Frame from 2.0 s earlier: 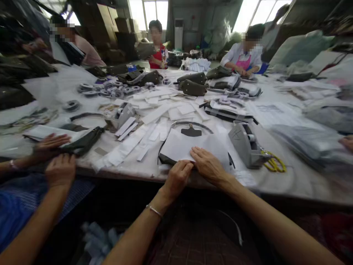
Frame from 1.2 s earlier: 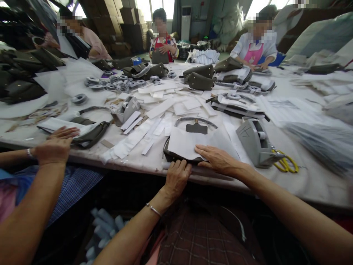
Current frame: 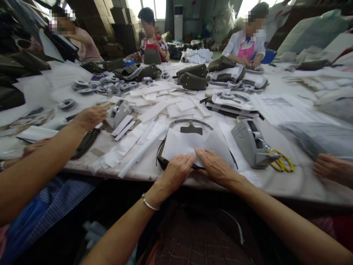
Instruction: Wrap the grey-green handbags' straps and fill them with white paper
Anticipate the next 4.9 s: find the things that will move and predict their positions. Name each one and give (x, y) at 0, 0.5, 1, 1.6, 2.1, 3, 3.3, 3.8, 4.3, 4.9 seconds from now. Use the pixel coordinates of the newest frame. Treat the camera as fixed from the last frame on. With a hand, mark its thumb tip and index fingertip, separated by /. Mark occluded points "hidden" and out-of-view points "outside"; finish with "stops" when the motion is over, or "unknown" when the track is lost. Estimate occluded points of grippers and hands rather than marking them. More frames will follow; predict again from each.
white wrapping paper sheet: (193, 145) (193, 146) (193, 146) (191, 142) (190, 145) (192, 153) (192, 154) (193, 156) stops
left hand: (192, 167)/(197, 158) (196, 165)/(199, 165) (189, 166)/(197, 159) (194, 155)/(193, 157) (198, 158)/(193, 147) (185, 141)/(184, 137) (187, 139)/(184, 140) (188, 138)/(183, 141) (188, 138)/(183, 141) (175, 138)/(183, 135)
right hand: (197, 168)/(193, 152) (198, 168)/(191, 154) (194, 173)/(193, 154) (196, 156)/(191, 159) (195, 149)/(190, 144) (190, 138)/(191, 140) (192, 137)/(194, 140) (191, 136)/(196, 142) (194, 133)/(199, 123) (194, 135)/(199, 144)

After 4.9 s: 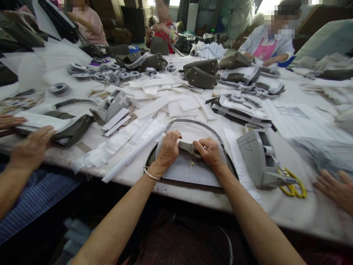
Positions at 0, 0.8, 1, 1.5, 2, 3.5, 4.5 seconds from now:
white wrapping paper sheet: (191, 168) (190, 173) (190, 174) (190, 174) (190, 174) (181, 164) (180, 164)
left hand: (173, 143)/(182, 140) (183, 156)/(192, 157) (183, 155)/(191, 157) (183, 153)/(189, 154) (184, 153)/(188, 155) (193, 186)/(196, 176) (194, 187)/(195, 175)
right hand: (195, 142)/(199, 152) (197, 164)/(192, 163) (196, 163)/(191, 164) (191, 168)/(189, 165) (190, 169)/(189, 169) (193, 166)/(191, 169) unknown

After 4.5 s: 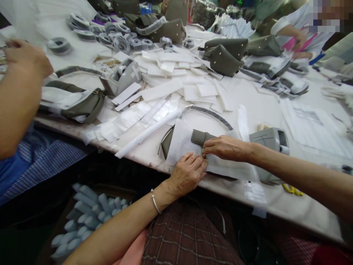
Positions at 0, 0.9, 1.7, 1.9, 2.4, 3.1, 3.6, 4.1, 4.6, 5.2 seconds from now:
white wrapping paper sheet: (193, 149) (193, 150) (198, 150) (199, 151) (205, 153) (197, 147) (197, 152) (202, 148) (196, 151) (198, 150)
wide white foam strip: (162, 90) (162, 90) (162, 90) (162, 90) (162, 90) (162, 90) (162, 90) (162, 90) (164, 87) (190, 81)
left hand: (206, 172)/(208, 162) (206, 170)/(208, 161) (207, 170)/(210, 157) (204, 163)/(209, 158) (200, 163)/(208, 158) (201, 168)/(204, 163) (186, 169)/(190, 152) (205, 166)/(202, 144) (179, 107)/(179, 98) (182, 87)/(179, 86)

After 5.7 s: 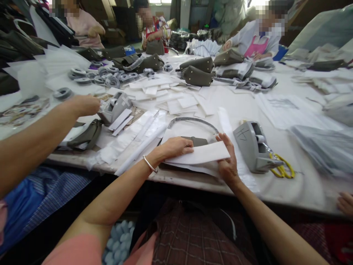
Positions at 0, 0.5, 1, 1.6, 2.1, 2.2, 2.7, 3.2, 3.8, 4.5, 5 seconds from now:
wide white foam strip: (200, 154) (200, 168) (197, 180) (200, 185) stops
left hand: (192, 152)/(191, 152) (194, 162)/(189, 159) (193, 173)/(186, 169) (191, 165)/(188, 166) (188, 157)/(190, 158) (188, 157)/(190, 158) (189, 158)/(192, 156) stops
right hand: (215, 150)/(223, 135) (210, 149)/(204, 150) (194, 156)/(192, 157) (197, 154)/(195, 156) (194, 157)/(196, 161) stops

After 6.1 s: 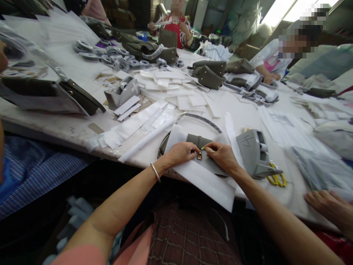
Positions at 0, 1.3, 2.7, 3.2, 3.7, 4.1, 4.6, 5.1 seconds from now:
wide white foam strip: (206, 183) (206, 183) (196, 174) (196, 175) (201, 138) (199, 152) (198, 154) (200, 158)
left hand: (195, 155)/(200, 154) (197, 154)/(201, 153) (196, 154)/(201, 153) (196, 155)/(201, 154) (195, 147)/(195, 149) (195, 168)/(198, 159) (172, 156)/(183, 154) (204, 163)/(208, 150)
right hand: (207, 148)/(205, 149) (280, 221)/(265, 208) (209, 188)/(201, 171) (200, 186)/(192, 166) (222, 158)/(208, 133) (209, 165)/(198, 149) (208, 162)/(198, 153) (203, 165)/(198, 153)

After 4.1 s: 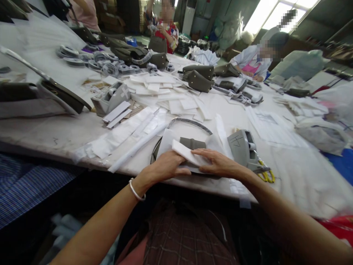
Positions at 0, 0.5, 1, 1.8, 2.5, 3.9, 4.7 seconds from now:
white wrapping paper sheet: (190, 163) (190, 163) (190, 163) (192, 153) (186, 151) (187, 158) (189, 159)
long translucent white strip: (138, 146) (138, 146) (138, 146) (138, 146) (138, 146) (147, 146) hidden
left hand: (189, 172)/(192, 162) (166, 161)/(177, 158) (197, 166)/(200, 153) (189, 169)/(195, 160) (193, 165)/(196, 157) (141, 158)/(137, 153) (186, 171)/(186, 172)
right hand: (202, 168)/(191, 152) (202, 164)/(191, 156) (197, 168)/(192, 156) (197, 177)/(194, 158) (202, 165)/(193, 157) (200, 165)/(195, 157) (195, 171)/(197, 160)

